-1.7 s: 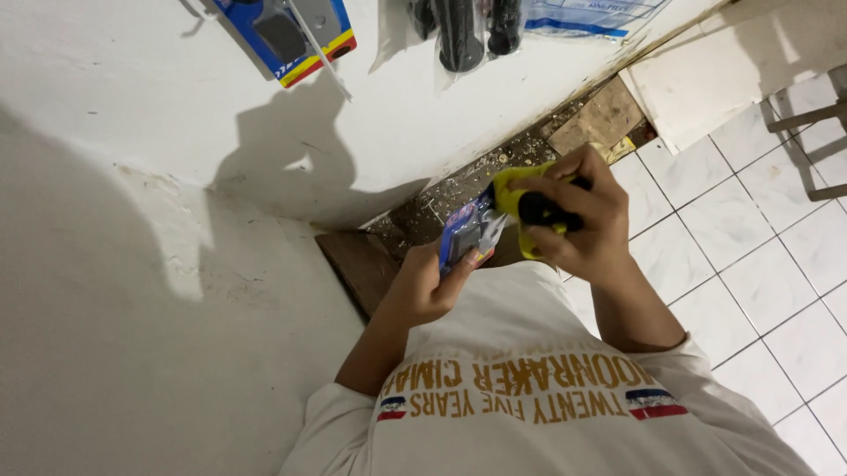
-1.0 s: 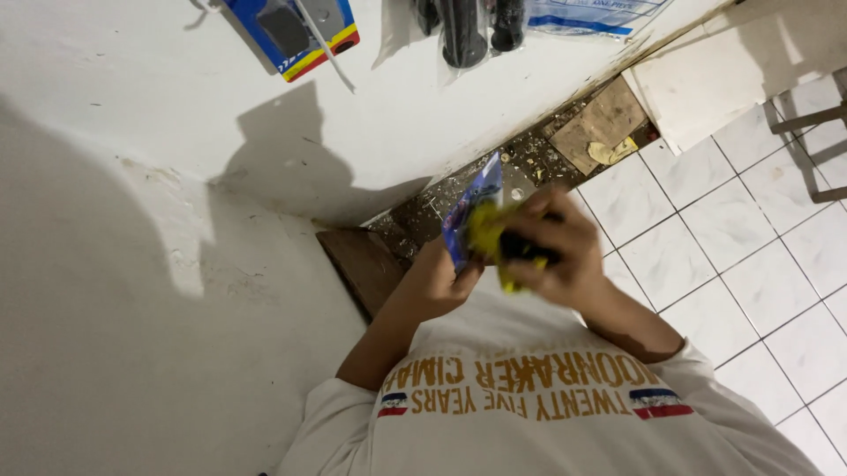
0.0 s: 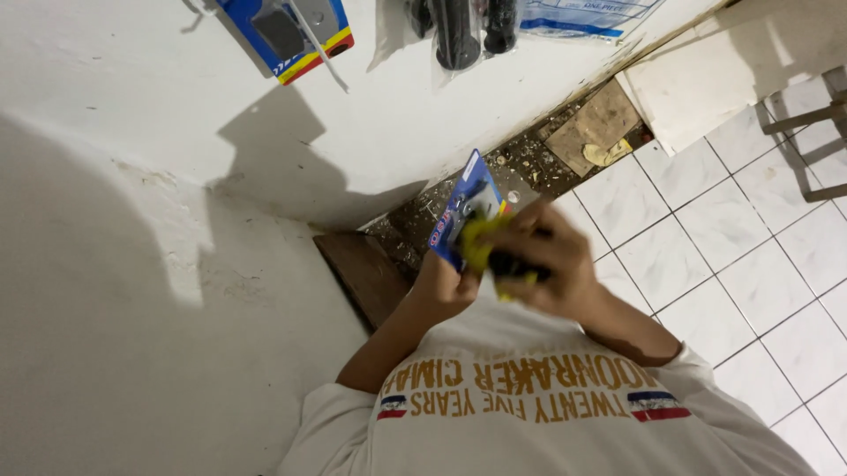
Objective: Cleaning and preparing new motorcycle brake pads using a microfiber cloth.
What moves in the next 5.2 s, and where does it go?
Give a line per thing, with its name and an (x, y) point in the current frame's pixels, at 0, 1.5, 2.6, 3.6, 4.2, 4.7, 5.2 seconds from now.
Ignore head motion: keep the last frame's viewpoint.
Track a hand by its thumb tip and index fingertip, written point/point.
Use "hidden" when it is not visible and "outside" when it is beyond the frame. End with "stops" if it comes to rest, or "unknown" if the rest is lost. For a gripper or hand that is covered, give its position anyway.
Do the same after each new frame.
blue brake pad blister pack: (464, 209) (458, 211) (442, 215) (442, 216) (443, 216) (450, 220) (459, 214)
yellow microfiber cloth with black brush: (498, 253) (494, 255) (499, 227) (484, 262) (490, 249) (508, 221) (476, 266)
left hand: (473, 261)/(484, 220) (478, 259)/(485, 225) (464, 277)/(453, 211) (461, 265)/(459, 220) (463, 271)/(463, 233) (468, 269)/(475, 229) (472, 264)/(475, 227)
right hand: (492, 287)/(487, 244) (497, 276)/(483, 250) (499, 252)/(493, 222) (480, 281)/(475, 252) (482, 280)/(478, 249) (502, 245)/(503, 203) (481, 286)/(478, 250)

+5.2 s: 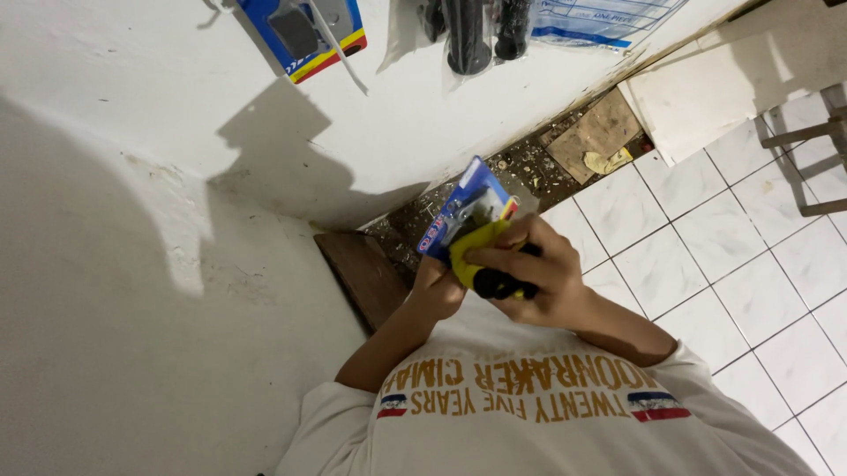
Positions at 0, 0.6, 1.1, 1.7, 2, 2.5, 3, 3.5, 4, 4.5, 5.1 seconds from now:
blue brake pad blister pack: (466, 210) (474, 214) (477, 224) (473, 220) (482, 203) (484, 224) (472, 217) (475, 222) (471, 220) (459, 216) (471, 212)
yellow microfiber cloth with black brush: (483, 263) (494, 253) (523, 216) (520, 219) (509, 230) (542, 209) (535, 197) (537, 205) (545, 210) (538, 220) (537, 215)
left hand: (478, 261)/(482, 224) (471, 251)/(474, 190) (475, 239)/(481, 194) (469, 243)/(469, 197) (473, 234)/(476, 194) (474, 246)/(483, 209) (466, 241)/(471, 201) (465, 245)/(473, 204) (465, 264)/(468, 230) (458, 268)/(459, 230) (459, 258)/(471, 231)
right hand: (488, 283)/(486, 246) (494, 268)/(490, 236) (517, 236)/(519, 197) (507, 253)/(508, 207) (493, 264)/(494, 225) (537, 244)/(541, 193) (537, 220)/(537, 169) (529, 233)/(528, 192) (540, 242)/(542, 193) (541, 243)/(536, 201) (528, 242)/(527, 200)

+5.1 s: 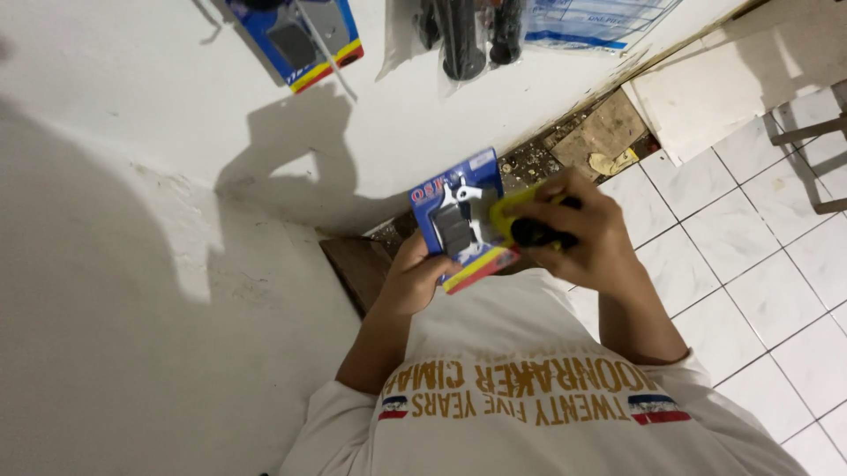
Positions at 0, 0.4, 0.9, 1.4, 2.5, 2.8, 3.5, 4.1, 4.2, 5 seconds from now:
blue brake pad blister pack: (463, 219) (449, 203) (437, 202) (447, 223) (456, 209) (457, 207) (447, 205) (456, 206) (456, 208) (466, 212)
yellow microfiber cloth with black brush: (524, 221) (520, 231) (579, 215) (529, 214) (514, 256) (512, 256) (539, 226) (529, 237) (557, 218) (513, 252)
left hand: (453, 266)/(463, 238) (456, 251)/(447, 200) (461, 245)/(459, 216) (475, 245)/(479, 235) (483, 266)/(500, 234) (482, 265)/(496, 229) (477, 263)/(481, 225) (480, 263)/(487, 241) (483, 264)/(484, 221) (487, 262)/(502, 233)
right hand: (517, 247)/(514, 207) (512, 249)/(506, 216) (591, 217)/(589, 167) (528, 230)/(533, 182) (522, 277)/(512, 243) (521, 280)/(508, 243) (526, 258)/(523, 229) (531, 276)/(517, 234) (557, 232)/(557, 191) (519, 282)/(507, 240)

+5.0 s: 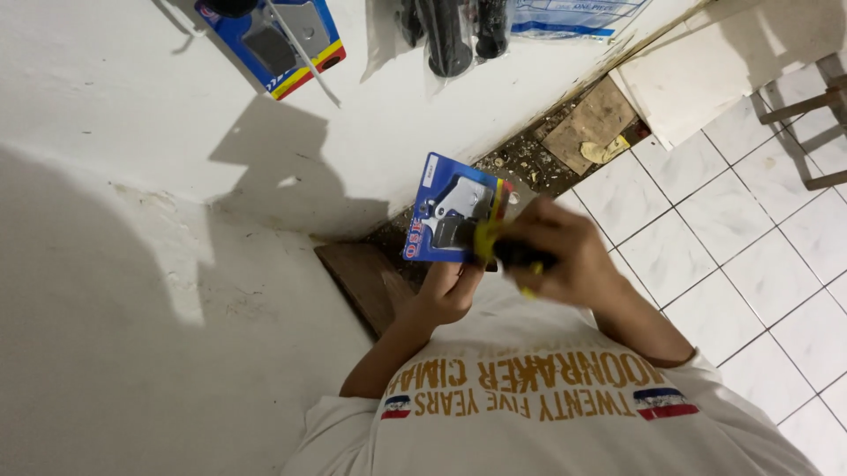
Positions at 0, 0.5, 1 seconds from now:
yellow microfiber cloth with black brush: (503, 249) (495, 253) (509, 232)
right hand: (511, 278)/(496, 237) (503, 269)/(493, 233) (513, 251)/(511, 209)

